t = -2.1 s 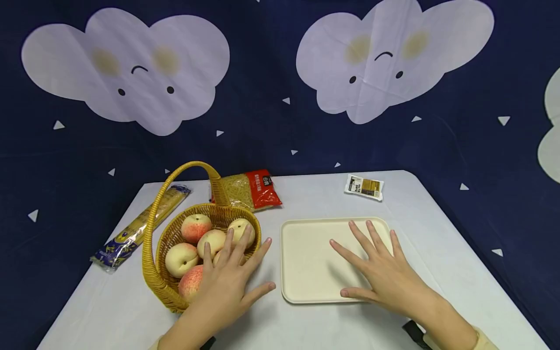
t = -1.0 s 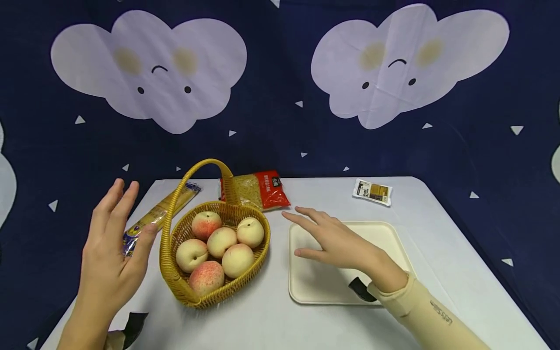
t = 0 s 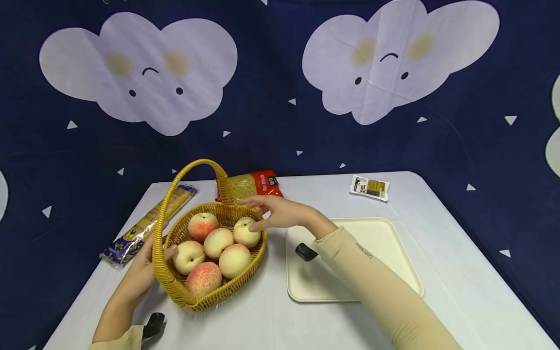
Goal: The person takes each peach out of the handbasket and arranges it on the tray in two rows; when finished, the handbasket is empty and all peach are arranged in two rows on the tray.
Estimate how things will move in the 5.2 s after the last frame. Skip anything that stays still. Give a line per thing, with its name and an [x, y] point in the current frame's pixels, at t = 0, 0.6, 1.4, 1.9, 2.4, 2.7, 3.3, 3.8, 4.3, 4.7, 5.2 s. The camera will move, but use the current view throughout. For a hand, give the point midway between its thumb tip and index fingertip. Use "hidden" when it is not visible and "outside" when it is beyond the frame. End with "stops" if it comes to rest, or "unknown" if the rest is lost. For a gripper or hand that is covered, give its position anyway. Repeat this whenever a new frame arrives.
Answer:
pale yellow peach with red blush: [247, 232] [247, 233] [247, 233] [247, 233] [244, 225] [247, 218] [274, 210] [296, 220] [299, 224] stops
right hand: [244, 216] [239, 228] [239, 234] [240, 232] [238, 223] [242, 215] [272, 207] [292, 217] [297, 221] stops

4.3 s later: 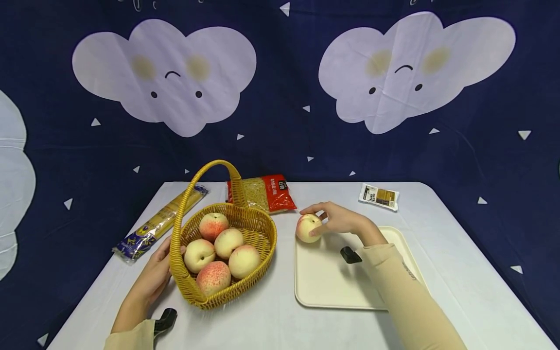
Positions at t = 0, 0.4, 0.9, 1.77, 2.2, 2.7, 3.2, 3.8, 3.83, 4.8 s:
right hand: [306, 225] [306, 226] [308, 223] [311, 227] [309, 228] [312, 225] [312, 227] [314, 226] [314, 225] [270, 211]

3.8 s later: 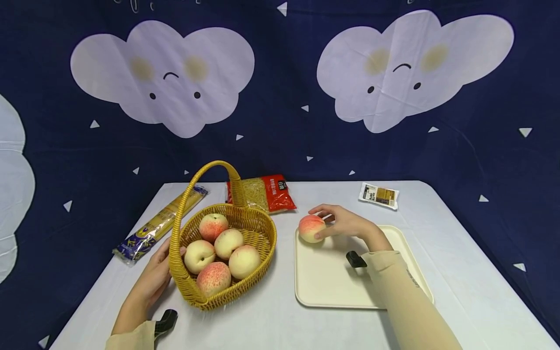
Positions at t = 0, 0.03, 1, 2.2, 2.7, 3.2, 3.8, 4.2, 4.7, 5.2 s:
pale yellow peach with pink blush: [244, 262] [244, 262] [244, 262] [244, 262] [244, 261] [246, 256] [254, 245] [264, 233] [284, 222] [309, 217]
right hand: [314, 226] [314, 225] [269, 211] [235, 264] [237, 266] [239, 260] [246, 246] [259, 233] [281, 220] [307, 214]

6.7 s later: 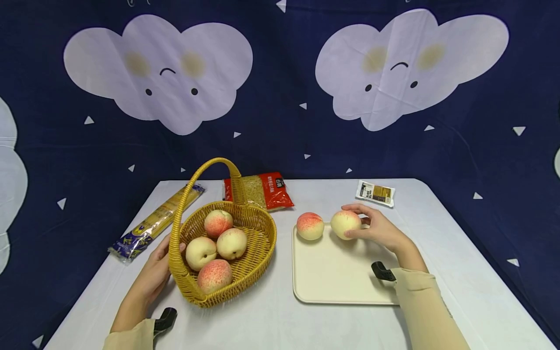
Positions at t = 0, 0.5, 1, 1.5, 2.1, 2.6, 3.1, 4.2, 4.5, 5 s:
right hand: [346, 222] [344, 226] [340, 226] [346, 225] [349, 222] [342, 203] [308, 197] [232, 212] [226, 219] [224, 225]

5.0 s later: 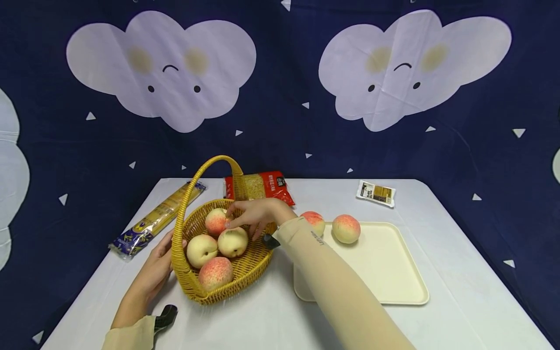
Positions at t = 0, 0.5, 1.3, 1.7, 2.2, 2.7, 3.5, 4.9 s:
right hand: [226, 223] [230, 228] [231, 233] [230, 237] [230, 239] [230, 238] [233, 234] [236, 230]

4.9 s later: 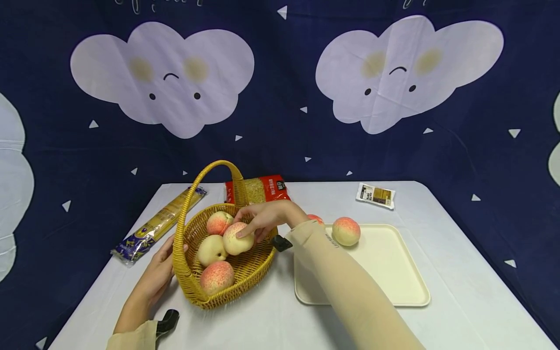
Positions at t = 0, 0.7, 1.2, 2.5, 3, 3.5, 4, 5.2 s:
pale yellow peach with pink speckles: [238, 238] [241, 236] [246, 230] [311, 205] [346, 207] [369, 213] [383, 224] [382, 234]
right hand: [236, 233] [239, 231] [244, 225] [314, 202] [350, 204] [373, 210] [388, 220] [386, 232]

